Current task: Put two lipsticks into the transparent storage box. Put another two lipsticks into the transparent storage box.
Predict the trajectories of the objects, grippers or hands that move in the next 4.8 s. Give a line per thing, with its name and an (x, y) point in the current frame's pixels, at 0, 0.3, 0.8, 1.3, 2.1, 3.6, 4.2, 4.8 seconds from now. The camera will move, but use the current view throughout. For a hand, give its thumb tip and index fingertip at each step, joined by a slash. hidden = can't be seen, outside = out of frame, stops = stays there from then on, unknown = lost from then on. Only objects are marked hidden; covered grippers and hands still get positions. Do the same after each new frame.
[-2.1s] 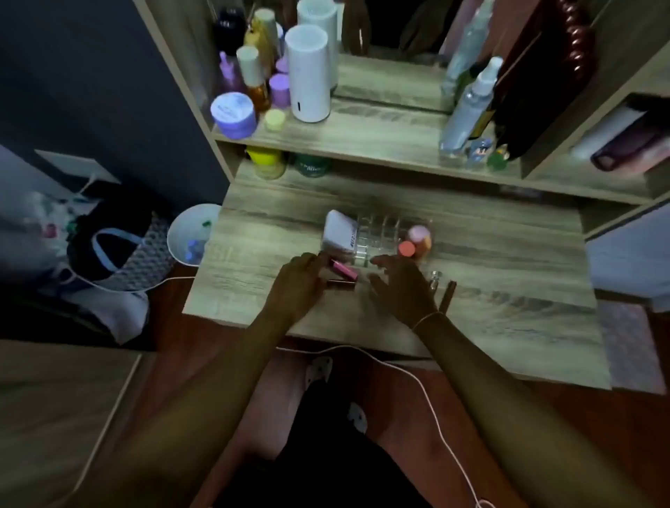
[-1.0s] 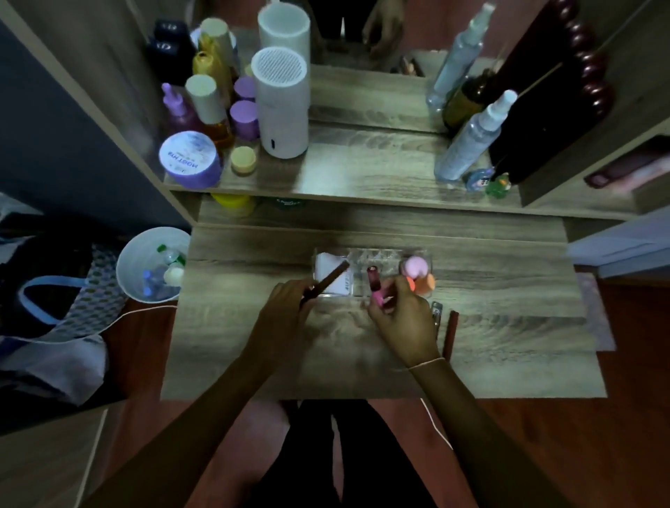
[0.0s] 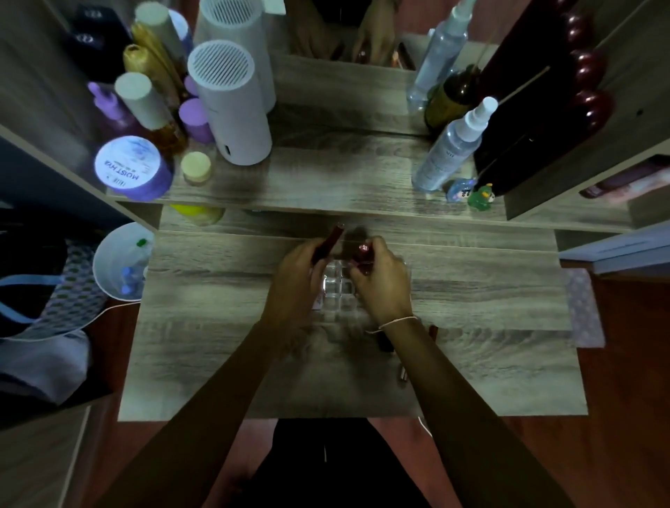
pink lip gloss tube: (363, 253) (353, 258) (355, 266) stops
dark brown slim lipstick: (328, 244) (329, 249) (318, 254) (317, 266) (332, 265) stops
silver-capped lipstick: (403, 372) (403, 372) (403, 372) (403, 372) hidden (422, 343) (323, 312) (329, 275)
reddish-brown slim lipstick: (432, 334) (432, 334) (432, 334) (432, 334) (432, 334) (440, 346) (407, 312) (381, 265)
left hand: (325, 259)/(326, 240) (312, 267)/(315, 246) (297, 269)/(303, 248) (306, 275)/(314, 260) (334, 274)/(337, 260) (410, 363)/(406, 331) (334, 324)/(327, 312) (338, 284)/(328, 271)
right hand: (350, 266)/(360, 248) (352, 271)/(352, 256) (351, 274)/(357, 255) (397, 279)/(401, 262) (357, 297)/(361, 257) (431, 360)/(440, 364) (396, 325)/(415, 325) (374, 266)/(385, 258)

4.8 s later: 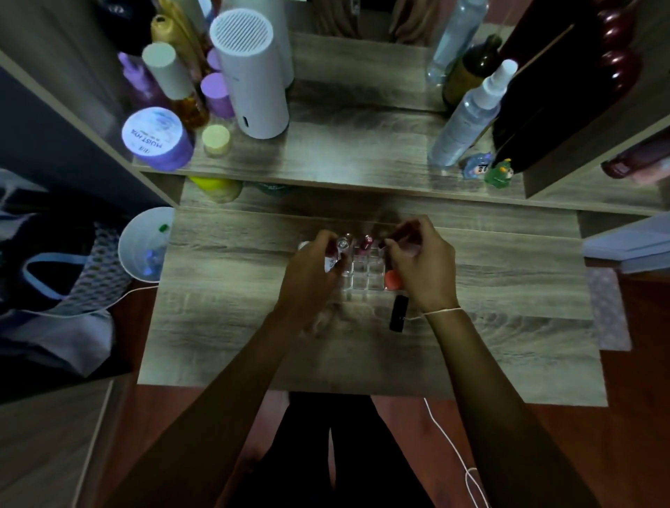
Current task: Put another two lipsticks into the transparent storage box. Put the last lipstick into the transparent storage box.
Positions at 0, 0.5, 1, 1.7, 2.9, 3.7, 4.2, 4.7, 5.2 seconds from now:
black square lipstick: (399, 313) (399, 313) (399, 313) (399, 313) (367, 280) (365, 264) stops
left hand: (350, 259)/(341, 246) (344, 263)/(338, 251) (344, 263)/(335, 249) (336, 296)/(332, 280) (335, 341)/(329, 306) stops
right hand: (387, 241)/(397, 233) (381, 256)/(385, 237) (382, 261)/(385, 239) (412, 250)/(416, 240) (357, 290)/(373, 291) (353, 268)/(369, 267) (354, 265)/(371, 268) (356, 268)/(373, 264) (357, 269)/(367, 269)

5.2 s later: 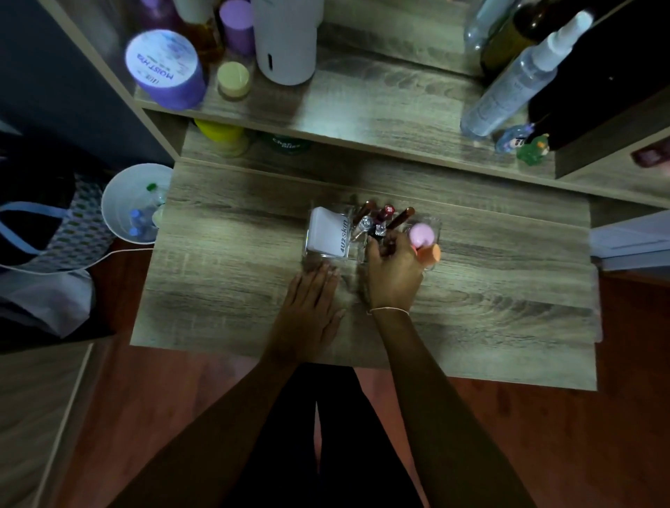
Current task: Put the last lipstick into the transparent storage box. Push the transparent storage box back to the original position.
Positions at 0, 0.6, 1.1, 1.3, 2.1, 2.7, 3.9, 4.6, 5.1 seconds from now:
transparent storage box: (371, 237) (371, 237) (371, 239) (371, 238) (375, 238) (419, 249) (518, 250) (536, 242) (537, 241)
left hand: (340, 311)/(334, 274) (322, 295)/(289, 251) (325, 278)/(302, 230) (323, 270)/(300, 226) (326, 255)/(309, 212) (373, 266)/(360, 223) (477, 267)/(468, 225) (492, 259)/(482, 221) (485, 259)/(467, 223)
right hand: (372, 240)/(383, 241) (406, 295)/(443, 277) (390, 274)/(435, 244) (395, 269)/(440, 241) (412, 267)/(443, 243) (461, 281)/(483, 264) (541, 286)/(573, 273) (551, 277)/(584, 264) (553, 283)/(591, 275)

